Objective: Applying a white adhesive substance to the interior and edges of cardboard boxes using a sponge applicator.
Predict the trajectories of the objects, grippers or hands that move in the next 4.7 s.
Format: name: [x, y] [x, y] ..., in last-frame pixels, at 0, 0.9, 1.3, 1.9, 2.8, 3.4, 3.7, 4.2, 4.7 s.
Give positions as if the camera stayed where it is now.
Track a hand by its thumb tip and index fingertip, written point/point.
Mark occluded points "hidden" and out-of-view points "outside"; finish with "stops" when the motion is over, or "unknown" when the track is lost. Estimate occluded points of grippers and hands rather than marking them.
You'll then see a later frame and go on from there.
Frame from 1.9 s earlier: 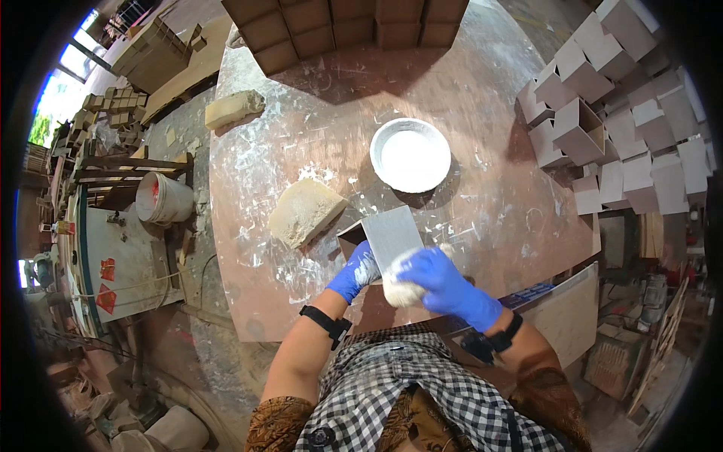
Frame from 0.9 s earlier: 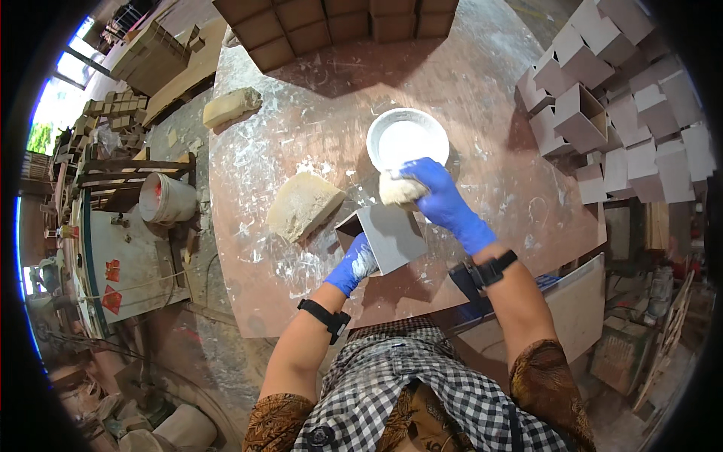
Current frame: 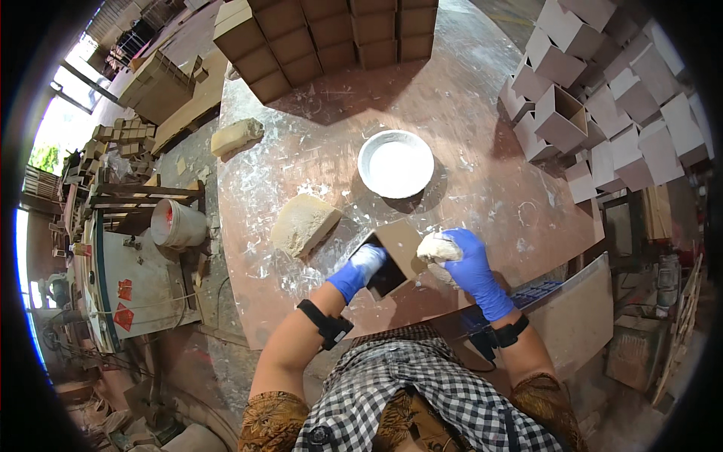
small open cardboard box: [390, 257] [389, 265] [390, 267] [395, 266] [398, 265] [387, 267] [391, 262] [408, 262] [406, 261]
white-coated sponge applicator: [438, 249] [429, 279] [433, 286] [422, 234] [406, 226] [399, 254] [403, 270] [428, 313] [417, 297]
left hand: [393, 246]/[394, 248] [408, 276]/[409, 263] [402, 269]/[403, 259] [407, 271]/[408, 266] [405, 263]/[412, 258] [406, 257]/[416, 251] [411, 268]/[411, 255] [418, 267]/[412, 248] [420, 273]/[416, 255]
right hand: [444, 258]/[445, 236] [433, 276]/[426, 262] [438, 282]/[427, 271] [433, 249]/[422, 234] [410, 242]/[403, 223] [410, 262]/[396, 248] [415, 272]/[392, 262] [438, 311]/[410, 303] [433, 298]/[410, 284]

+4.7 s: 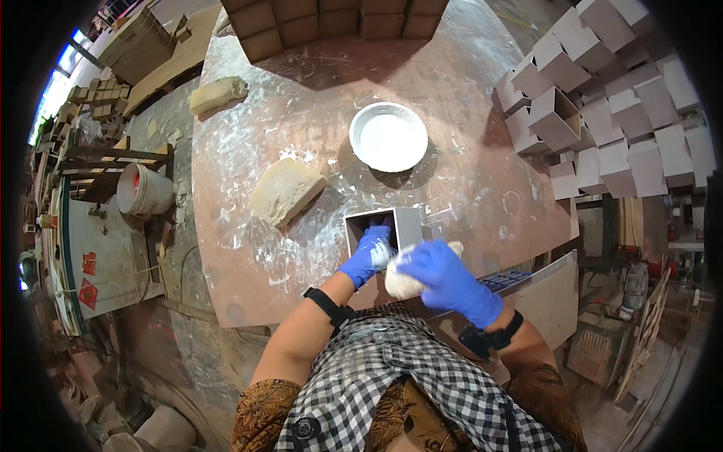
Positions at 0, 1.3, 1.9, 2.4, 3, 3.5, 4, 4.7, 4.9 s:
small open cardboard box: [386, 238] [383, 246] [381, 247] [374, 242] [364, 236] [376, 238] stops
white-coated sponge applicator: [409, 277] [400, 205] [424, 221] [438, 298] [423, 228] [412, 234] [417, 233] [416, 212] [411, 251]
right hand: [425, 278]/[403, 262] [409, 218]/[398, 198] [430, 230]/[423, 212] [445, 297]/[435, 290] [421, 240]/[426, 218] [417, 238]/[403, 221] [424, 238]/[411, 221] [425, 227]/[415, 210] [415, 256]/[403, 243]

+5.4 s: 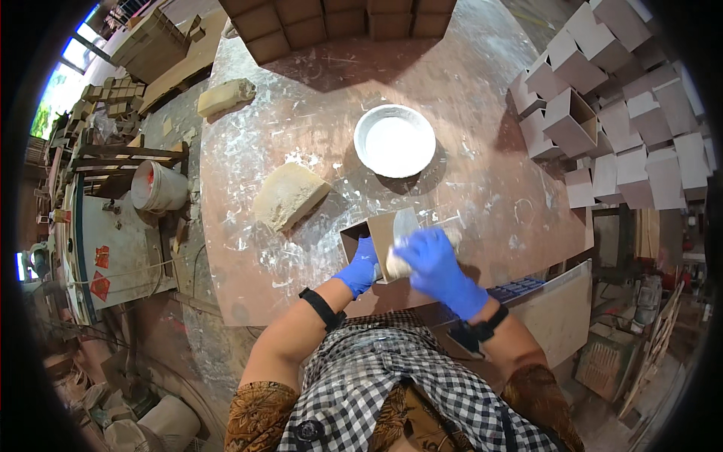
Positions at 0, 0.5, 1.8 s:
white-coated sponge applicator: [407, 259] [406, 266] [394, 214]
left hand: [383, 230]/[398, 226] [384, 226]/[407, 228] [409, 239]/[413, 227]
right hand: [412, 264]/[396, 254] [412, 271]/[396, 258] [400, 223]/[387, 211]

